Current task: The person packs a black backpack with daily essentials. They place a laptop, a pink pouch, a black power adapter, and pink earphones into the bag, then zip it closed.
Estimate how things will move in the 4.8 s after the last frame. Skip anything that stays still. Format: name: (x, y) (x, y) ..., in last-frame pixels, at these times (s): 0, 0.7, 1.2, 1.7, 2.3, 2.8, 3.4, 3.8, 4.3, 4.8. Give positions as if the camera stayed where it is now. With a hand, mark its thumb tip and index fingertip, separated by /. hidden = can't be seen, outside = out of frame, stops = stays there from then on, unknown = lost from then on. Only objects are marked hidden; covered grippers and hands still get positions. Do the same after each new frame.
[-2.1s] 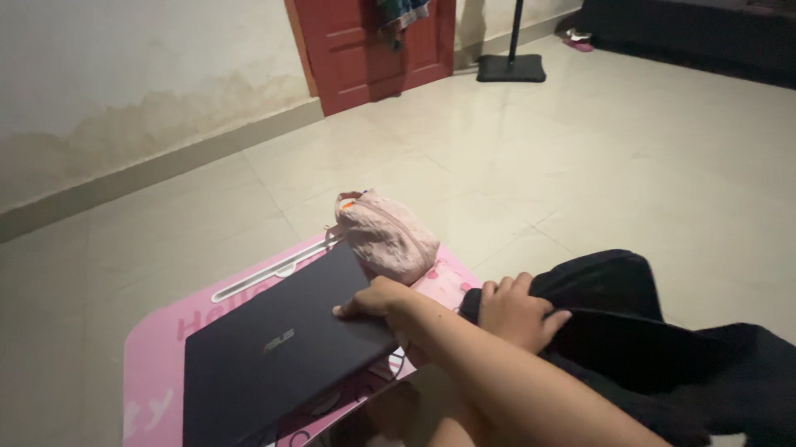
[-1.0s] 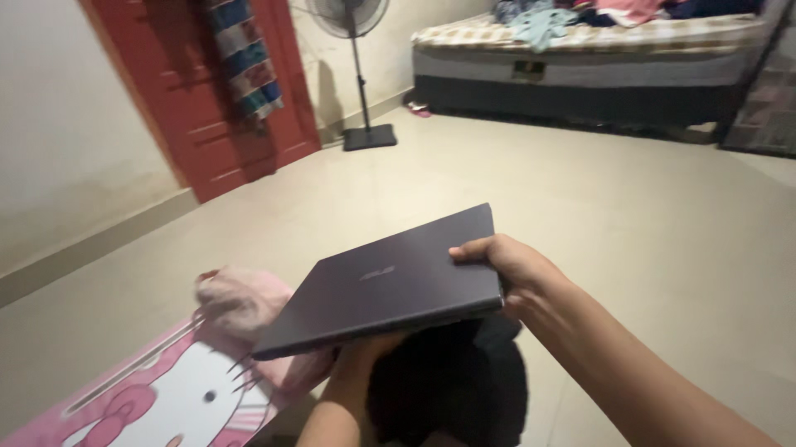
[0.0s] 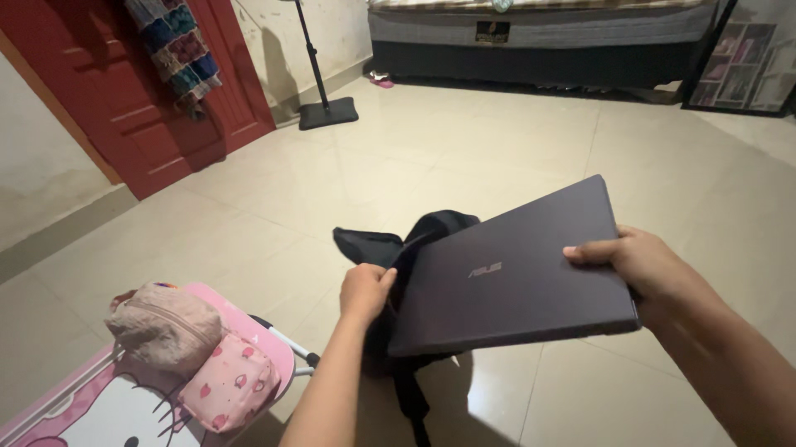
dark gray ASUS laptop: (510, 273) (477, 253) (425, 277) (393, 282) hidden hidden hidden hidden hidden hidden
black backpack: (417, 279) (425, 308) (409, 307) (392, 304) (377, 308) (348, 322) (344, 381) (322, 413) (327, 433) (325, 431)
pink strawberry-print pouch: (229, 382) (229, 382) (229, 382) (229, 382) (229, 382) (229, 382) (229, 382) (229, 382) (229, 382) (194, 381)
left hand: (394, 269)/(384, 287) (399, 270)/(396, 273) (368, 272)/(365, 278) (341, 265)/(339, 268) (349, 270)/(347, 273) (319, 276)/(315, 276) (320, 304)/(325, 301) (286, 334)/(304, 314) (273, 351)/(298, 324) (290, 378)/(289, 353)
right hand: (572, 247)/(581, 252) (514, 224)/(528, 228) (414, 281)/(429, 280) (374, 297)/(392, 306) (340, 372)/(358, 365) (346, 392)/(339, 345) outside outside (220, 438)/(215, 435) (218, 387)/(234, 346)

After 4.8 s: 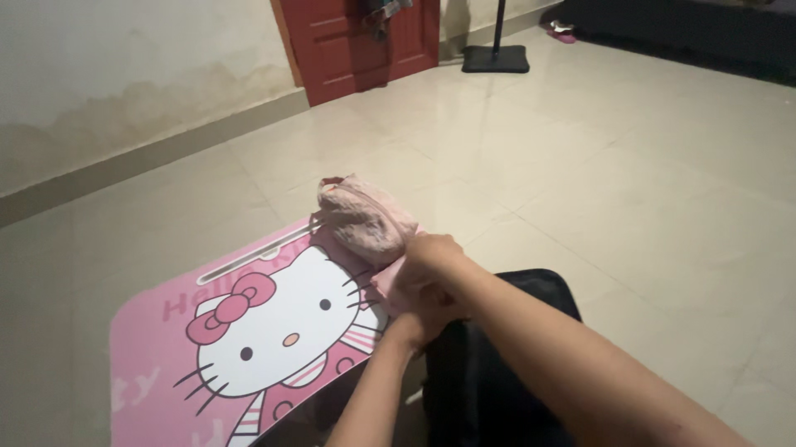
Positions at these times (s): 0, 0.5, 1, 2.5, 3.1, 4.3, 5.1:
black backpack: (498, 372) (494, 380) (523, 396) (526, 390) (501, 373) (522, 389) (550, 391)
pink strawberry-print pouch: (396, 281) (419, 272) (580, 256) (544, 409) stops
dusty pink quilted zipper pouch: (366, 220) (366, 220) (366, 220) (366, 220) (363, 215) (535, 244) (487, 424)
left hand: (474, 310)/(471, 287) (464, 325)/(479, 304) (479, 313)/(469, 298) (465, 279)/(449, 280) (437, 300)/(429, 300) (456, 282)/(441, 285) (499, 271)/(485, 271)
right hand: (409, 294)/(423, 262) (421, 273)/(432, 280) (605, 237)/(595, 243) (512, 291)/(508, 298) (366, 275)/(390, 206) (608, 259)/(580, 241) outside/(505, 418)

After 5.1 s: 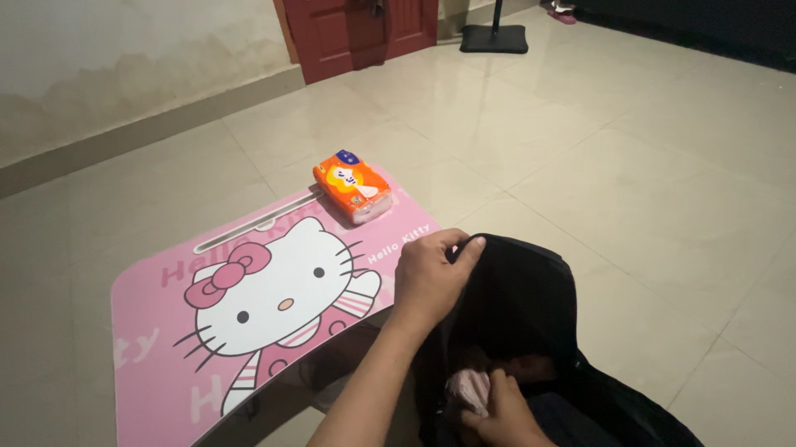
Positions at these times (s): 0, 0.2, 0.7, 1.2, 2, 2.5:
black backpack: (529, 354) (525, 356) (509, 351) (505, 355) (512, 377) (490, 357)
dusty pink quilted zipper pouch: (471, 392) (462, 389) (456, 398) (470, 424) (452, 414) (452, 414)
left hand: (482, 240)/(469, 241) (479, 241)/(467, 247) (474, 247)/(461, 251) (466, 254)/(451, 256) (373, 344)/(380, 347) (329, 367)/(319, 382)
right hand: (468, 415)/(489, 388) (453, 407)/(472, 400) (471, 396)/(483, 368) (451, 397)/(454, 391) (524, 321)/(519, 300) (489, 297)/(489, 275)

